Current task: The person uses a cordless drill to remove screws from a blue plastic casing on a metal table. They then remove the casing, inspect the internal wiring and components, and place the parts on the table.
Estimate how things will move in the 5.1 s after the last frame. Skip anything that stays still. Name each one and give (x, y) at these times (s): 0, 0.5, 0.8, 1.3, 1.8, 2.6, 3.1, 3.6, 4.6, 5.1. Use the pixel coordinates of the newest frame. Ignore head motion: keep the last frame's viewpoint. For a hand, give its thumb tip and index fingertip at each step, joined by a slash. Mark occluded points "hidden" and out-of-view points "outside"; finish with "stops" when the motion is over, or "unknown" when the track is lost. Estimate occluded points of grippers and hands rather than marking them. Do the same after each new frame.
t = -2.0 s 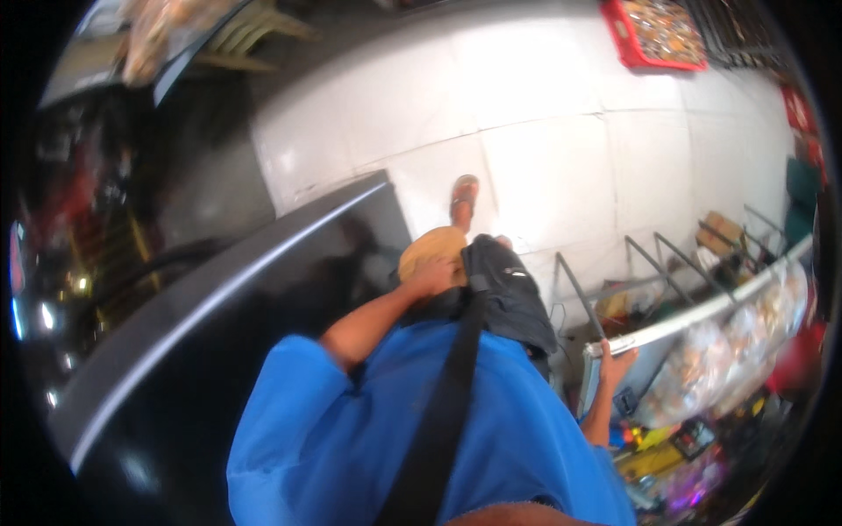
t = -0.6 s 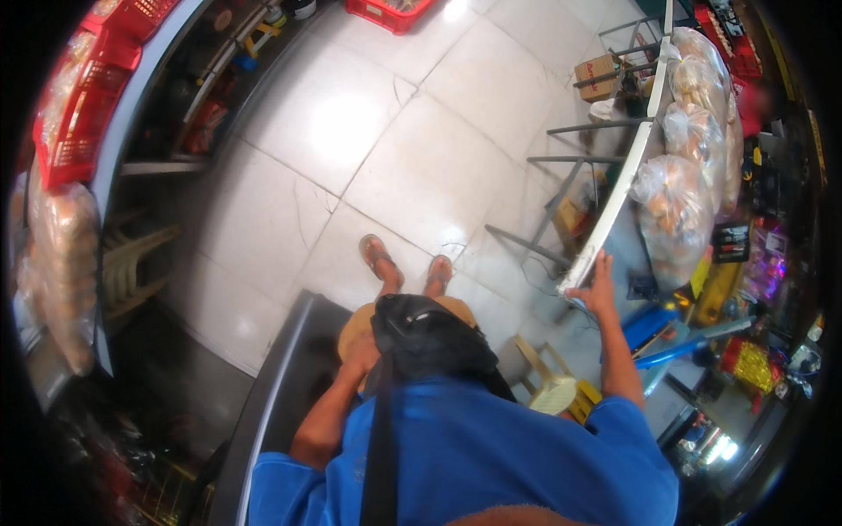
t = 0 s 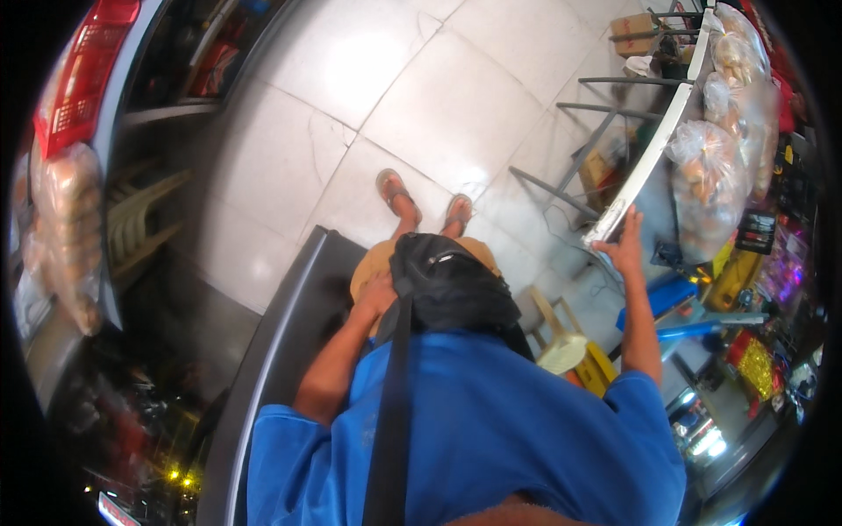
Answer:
left hand: (394, 290)/(383, 268) (398, 290)/(388, 270) (398, 284)/(389, 265) (383, 253)/(374, 234) (365, 226)/(358, 209) (262, 172)/(270, 149) (241, 167)/(258, 151) (239, 174)/(250, 160) (229, 171)/(241, 156) (248, 164)/(260, 148)
right hand: (594, 246)/(635, 206) (596, 243)/(635, 204) (597, 246)/(635, 206) (594, 251)/(633, 211) (582, 226)/(625, 214) (385, 240)/(404, 224) (351, 206)/(366, 193) (327, 192)/(343, 181) (300, 201)/(320, 195) (327, 234)/(347, 233)

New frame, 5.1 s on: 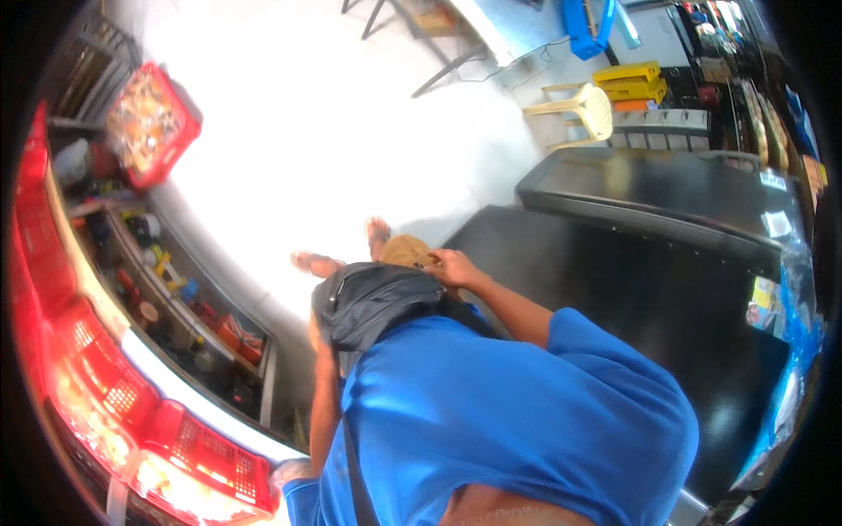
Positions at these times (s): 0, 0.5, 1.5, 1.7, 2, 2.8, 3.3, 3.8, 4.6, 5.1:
blue plastic heat sealer: (584, 26) (584, 26) (584, 26) (584, 26) (577, 10) (573, 0) (560, 1) (549, 7) stops
left hand: (340, 324)/(329, 310) (349, 252)/(343, 231) (508, 57)/(499, 47) (528, 55)/(516, 44) (560, 67)/(543, 41) (557, 52)/(542, 29) (543, 54)/(522, 30) (543, 60)/(519, 43) (548, 52)/(524, 37) (544, 47)/(521, 34)
right hand: (427, 271)/(430, 255) (470, 225)/(476, 214) (555, 127)/(554, 129) (575, 85)/(566, 90) (570, 44)/(551, 51) (559, 36)/(538, 47) (547, 43)/(535, 62) (584, 24)/(578, 19) (572, 10)/(570, 5) (587, 72)/(581, 68)

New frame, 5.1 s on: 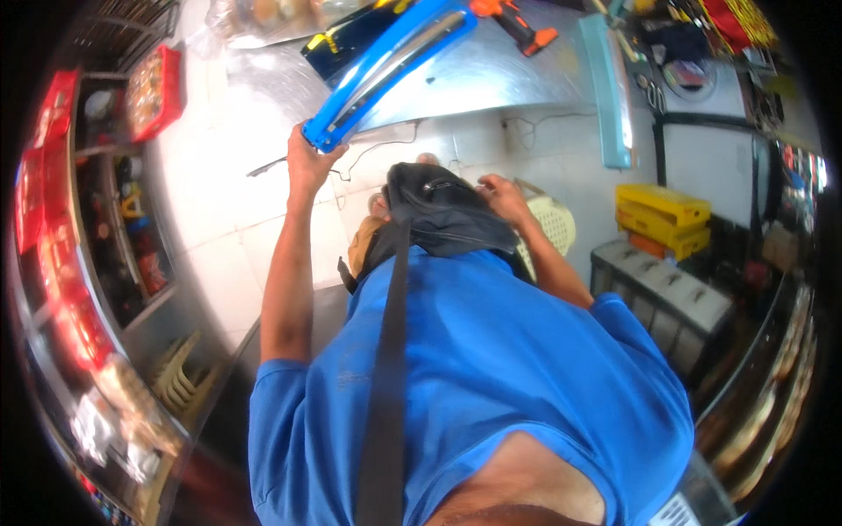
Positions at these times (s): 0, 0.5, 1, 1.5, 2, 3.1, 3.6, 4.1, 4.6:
blue plastic heat sealer: (388, 72) (388, 68) (388, 68) (388, 68) (388, 68) (388, 68) (388, 68) (389, 66) (402, 102)
small black plastic piece: (430, 80) (430, 80) (434, 80) (475, 155) (455, 151) (458, 143) (485, 81) hidden hidden
left hand: (347, 146)/(314, 124) (338, 202)/(303, 186) (344, 244)/(342, 240) (465, 164)/(471, 138) (442, 156)/(445, 146) (448, 143)/(455, 148) (309, 146)/(277, 147) (332, 144)/(302, 124) (361, 188)/(342, 164)
right hand: (479, 187)/(482, 178) (439, 88)/(442, 84) (436, 74)/(429, 81) (492, 140)/(467, 155) (463, 160)/(442, 157) (466, 149)/(454, 138) (487, 83)/(480, 81) (485, 142)/(484, 143) (435, 123)/(437, 120)

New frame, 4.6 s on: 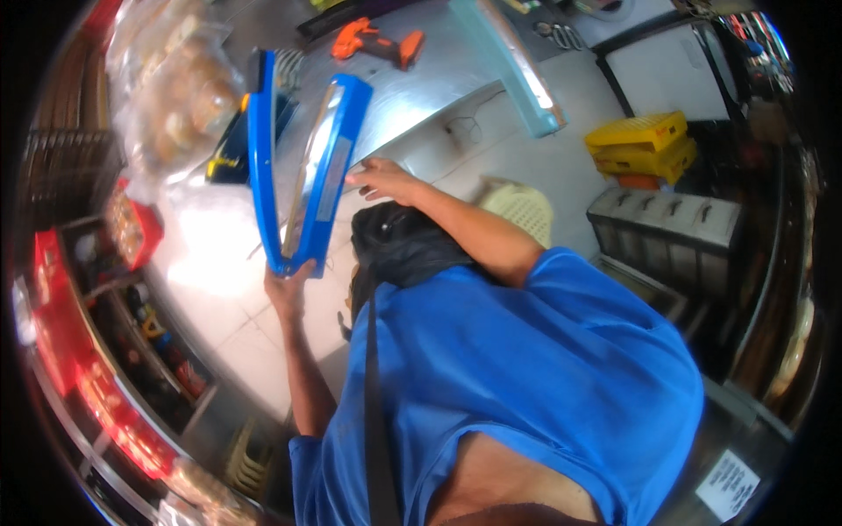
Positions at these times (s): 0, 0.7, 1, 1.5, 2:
blue plastic heat sealer: (311, 175) (328, 211) (348, 200) (340, 154) (333, 143)
left hand: (310, 262)/(289, 247) (346, 293)/(326, 281) (330, 276)/(318, 259) (291, 213)/(297, 213) (273, 199)/(281, 205)
right hand: (349, 177)/(359, 169) (340, 216)/(336, 203) (357, 199)/(356, 190) (340, 157)/(344, 153) (359, 181)/(372, 183)

